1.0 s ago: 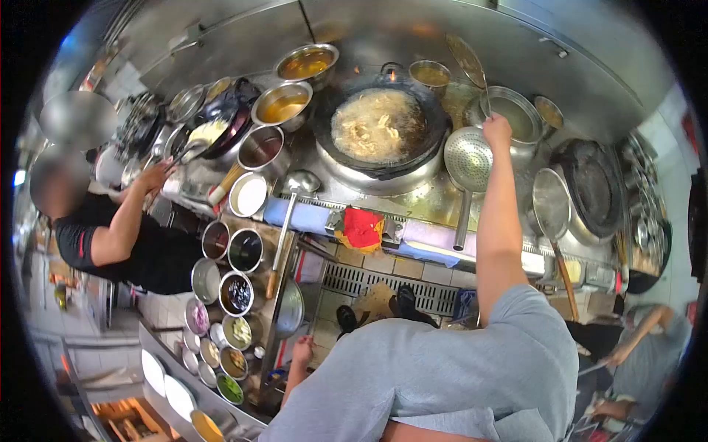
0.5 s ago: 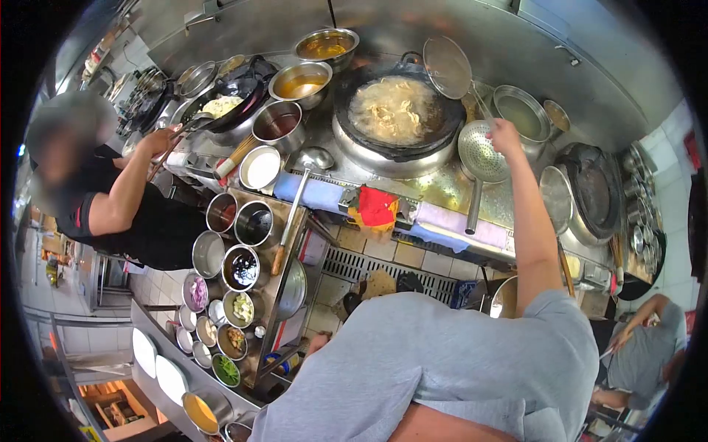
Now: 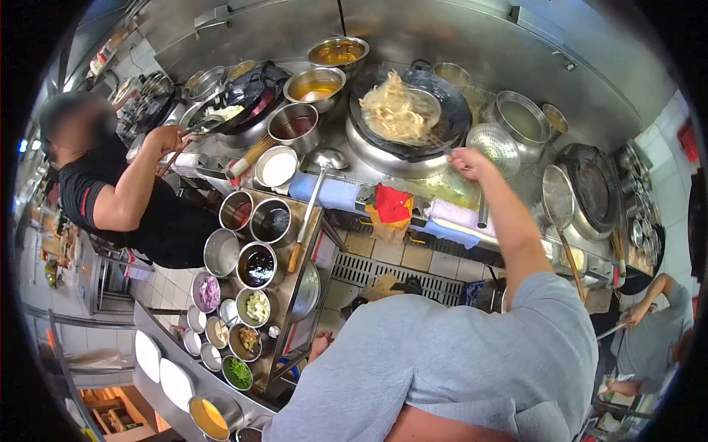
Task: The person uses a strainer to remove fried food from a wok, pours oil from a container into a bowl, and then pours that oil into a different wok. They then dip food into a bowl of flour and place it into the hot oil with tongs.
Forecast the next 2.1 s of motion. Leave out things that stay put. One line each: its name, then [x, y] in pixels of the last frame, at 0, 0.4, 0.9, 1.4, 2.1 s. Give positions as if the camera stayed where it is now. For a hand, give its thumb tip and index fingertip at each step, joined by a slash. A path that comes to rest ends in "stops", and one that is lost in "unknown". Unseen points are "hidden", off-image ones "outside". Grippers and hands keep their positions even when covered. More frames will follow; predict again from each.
wire mesh strainer with metal handle: [415, 112] [443, 95] [431, 79] [419, 79] [415, 93]
batch of fried food pieces: [392, 108] [399, 111] [405, 114] [405, 114] [392, 114]
left hand: [332, 329]/[332, 330] [323, 319]/[325, 319] [324, 311]/[326, 312] [330, 306]/[330, 308] [326, 323]/[328, 322]
right hand: [455, 151]/[454, 150] [470, 153]/[467, 150] [473, 168]/[471, 156] [468, 164]/[467, 152] [462, 172]/[463, 155]

